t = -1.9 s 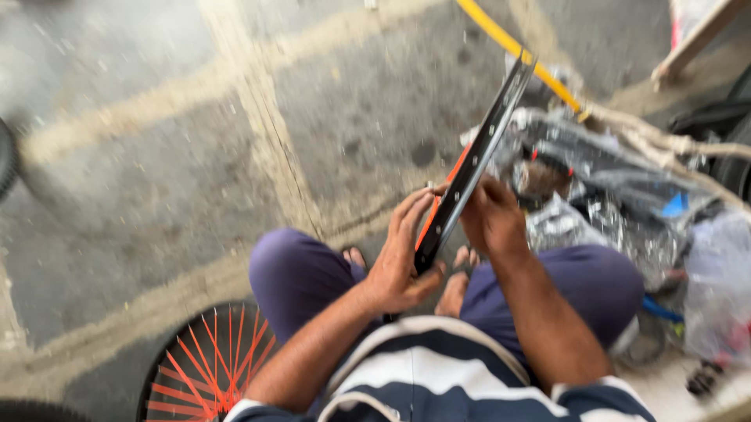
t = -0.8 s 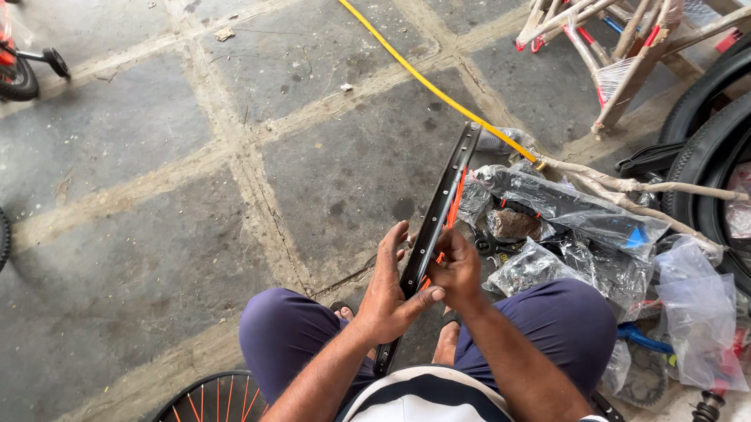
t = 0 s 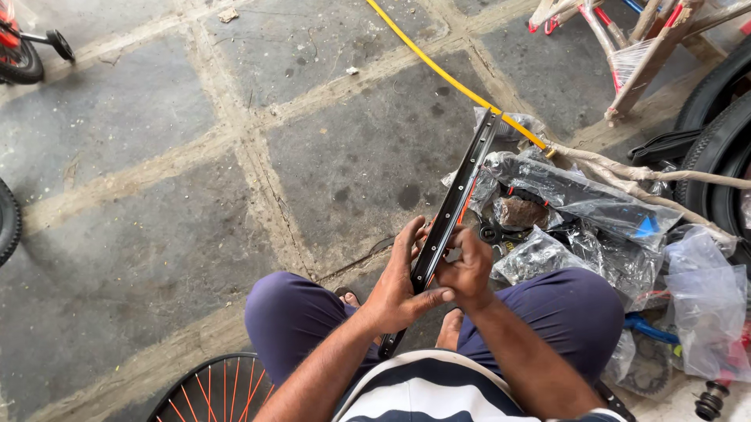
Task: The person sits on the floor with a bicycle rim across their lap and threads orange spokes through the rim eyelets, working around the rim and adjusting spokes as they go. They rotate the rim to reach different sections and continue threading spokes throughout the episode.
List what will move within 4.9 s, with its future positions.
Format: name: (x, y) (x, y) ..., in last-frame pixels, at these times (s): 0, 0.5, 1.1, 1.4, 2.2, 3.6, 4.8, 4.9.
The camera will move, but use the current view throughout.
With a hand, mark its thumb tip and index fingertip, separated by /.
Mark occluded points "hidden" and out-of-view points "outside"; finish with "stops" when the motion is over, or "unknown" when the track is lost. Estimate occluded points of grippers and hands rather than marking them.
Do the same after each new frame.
black bicycle wheel rim with orange spokes: (446, 223) (457, 221) (458, 213) (449, 227) (448, 228) (462, 227) stops
small metal spoke wrench: (453, 254) (461, 254) (470, 254) (481, 258) hidden (476, 266) (475, 265) (464, 265)
left hand: (451, 297)/(415, 217) (457, 311)/(416, 230) (449, 296)/(432, 222) (439, 235)/(468, 230) (441, 232)/(468, 231) (447, 256)/(472, 254) (415, 238)/(469, 248) (412, 231)/(466, 244)
right hand: (424, 241)/(436, 224) (420, 255)/(427, 238) (450, 250)/(455, 239) (454, 253)/(452, 232) (444, 265)/(438, 226) (454, 278)/(453, 238) (438, 268)/(445, 246) (426, 265)/(448, 246)

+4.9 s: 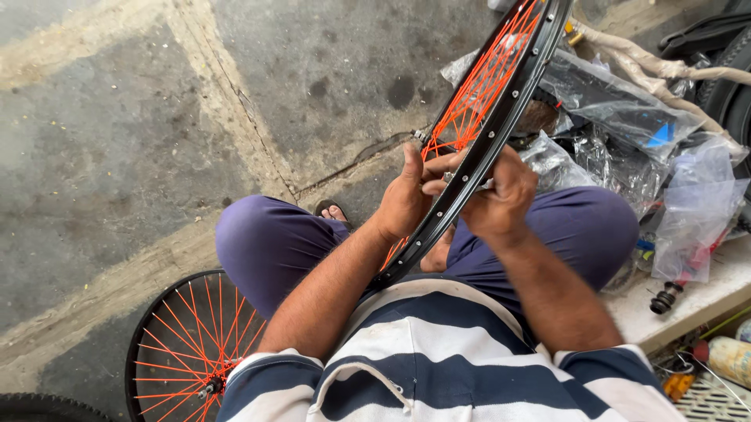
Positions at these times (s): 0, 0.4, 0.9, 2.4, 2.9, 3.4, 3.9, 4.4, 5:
black bicycle wheel rim with orange spokes: (476, 131) (463, 138) (460, 138) (461, 131) (444, 120) (437, 125) (435, 128) (443, 132) (444, 131)
small metal spoke wrench: (479, 184) (480, 175) (482, 164) hidden hidden hidden hidden hidden hidden
left hand: (411, 136)/(475, 153) (455, 167)/(478, 157) (443, 131)/(470, 119) (450, 108)/(447, 83) (437, 172)/(436, 125) (429, 184)/(421, 140) (444, 190)/(400, 124) (437, 194)/(431, 92) (453, 198)/(411, 102)
right hand: (431, 183)/(461, 160) (447, 167)/(464, 140) (447, 176)/(442, 136) (443, 183)/(450, 153) (434, 158)/(449, 133) (422, 156)/(427, 134) (408, 156)/(415, 108) (419, 137)/(430, 101) (433, 160)/(440, 128)

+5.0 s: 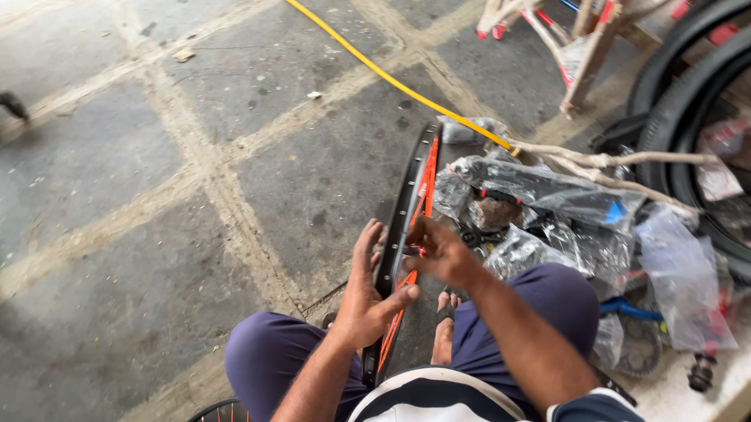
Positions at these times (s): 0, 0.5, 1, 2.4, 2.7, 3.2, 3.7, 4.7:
black bicycle wheel rim with orange spokes: (405, 240) (412, 244) (424, 236) (412, 241) stops
left hand: (419, 291)/(375, 223) (429, 299)/(379, 226) (442, 304)/(391, 232) (429, 294)/(393, 227) (429, 292)/(401, 227) (428, 289)/(396, 222) (428, 304)/(404, 238) (425, 304)/(400, 239)
right hand: (404, 264)/(404, 238) (407, 271)/(385, 248) (432, 256)/(429, 242) (406, 248)/(409, 219) (400, 250)/(391, 225) (397, 240)/(405, 220) (425, 252)/(417, 233) (402, 265)/(392, 240)

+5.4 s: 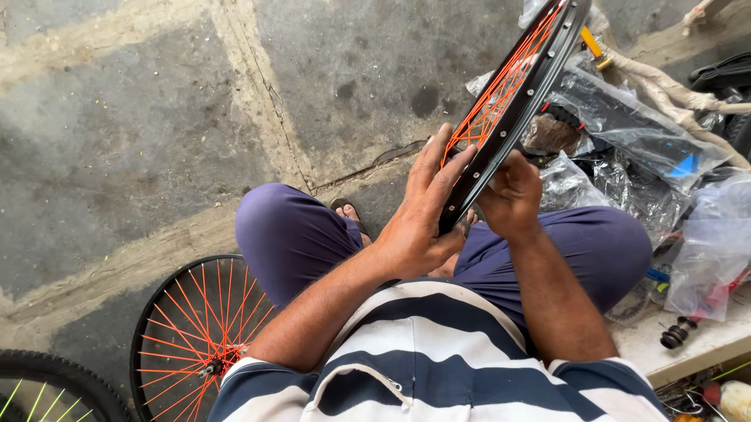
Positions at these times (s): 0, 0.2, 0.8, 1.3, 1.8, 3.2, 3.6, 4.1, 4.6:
black bicycle wheel rim with orange spokes: (495, 123) (481, 137) (476, 127) (480, 141) (476, 135) (479, 136) (482, 141) (492, 149) (502, 149)
small metal spoke wrench: hidden hidden hidden hidden hidden hidden hidden (500, 176) (520, 191)
left hand: (457, 228)/(468, 149) (489, 190)/(481, 89) (448, 206)/(460, 155) (463, 213)/(443, 145) (454, 203)/(427, 130) (469, 217)/(434, 134) (465, 219)/(437, 137) (462, 201)/(463, 143) (488, 157)/(511, 169)
right hand: (468, 175)/(478, 157) (481, 171)/(462, 155) (465, 132)/(443, 133) (447, 150)/(455, 128) (433, 146)/(444, 125) (462, 179)/(468, 148) (434, 152)/(441, 137) (469, 171)/(494, 164) (487, 192)/(503, 154)

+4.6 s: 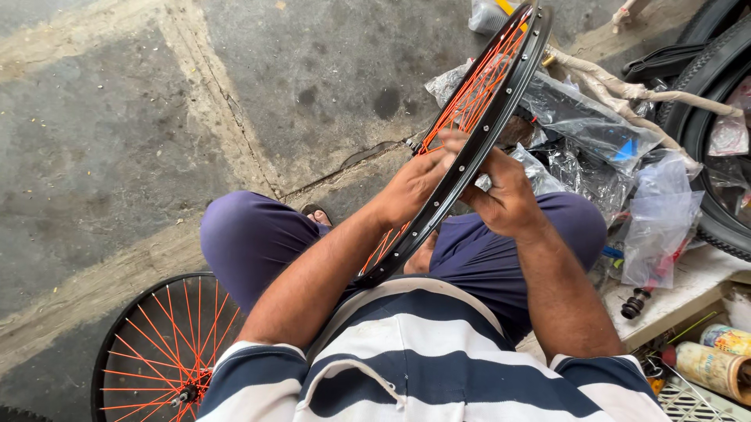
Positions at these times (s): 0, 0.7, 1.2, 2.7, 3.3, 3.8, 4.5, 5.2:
black bicycle wheel rim with orange spokes: (462, 143) (447, 151) (455, 147) (441, 119) (441, 126) (454, 127) (458, 129) (455, 124)
left hand: (450, 152)/(473, 162) (443, 160)/(464, 153) (428, 173)/(455, 163) (422, 206)/(400, 143) (440, 220)/(381, 137) (454, 228)/(391, 139) (453, 231)/(399, 143) (447, 225)/(400, 143)
right hand: (452, 185)/(464, 147) (446, 167)/(451, 145) (443, 188)/(454, 155) (400, 158)/(414, 131) (420, 183)/(407, 144) (454, 173)/(462, 129) (451, 186)/(457, 143) (433, 149)/(458, 130)

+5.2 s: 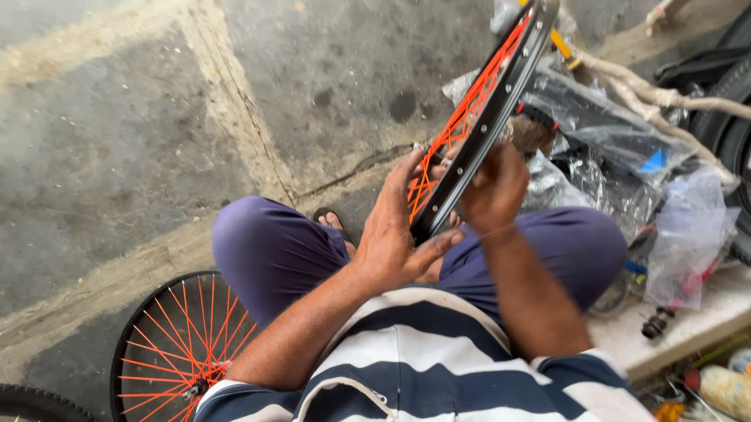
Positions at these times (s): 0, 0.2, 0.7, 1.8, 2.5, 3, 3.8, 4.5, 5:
black bicycle wheel rim with orange spokes: (469, 135) (459, 139) (449, 141) (454, 150) (462, 148) (473, 142) (477, 140) (475, 145) (481, 151)
small metal spoke wrench: hidden (466, 175) hidden hidden hidden (475, 177) (478, 179) (480, 181) hidden
left hand: (457, 239)/(411, 155) (443, 232)/(400, 148) (439, 228)/(391, 149) (439, 223)/(441, 146) (430, 228)/(430, 159) (438, 236)/(435, 172) (438, 234)/(431, 200) (436, 240)/(429, 199) (442, 244)/(436, 205)
right hand: (446, 160)/(472, 140) (438, 185)/(453, 148) (407, 161)/(416, 143) (449, 171)/(453, 123) (459, 194)/(439, 160) (452, 191)/(466, 160) (441, 186)/(432, 160) (442, 156)/(475, 173) (490, 197)/(459, 165)

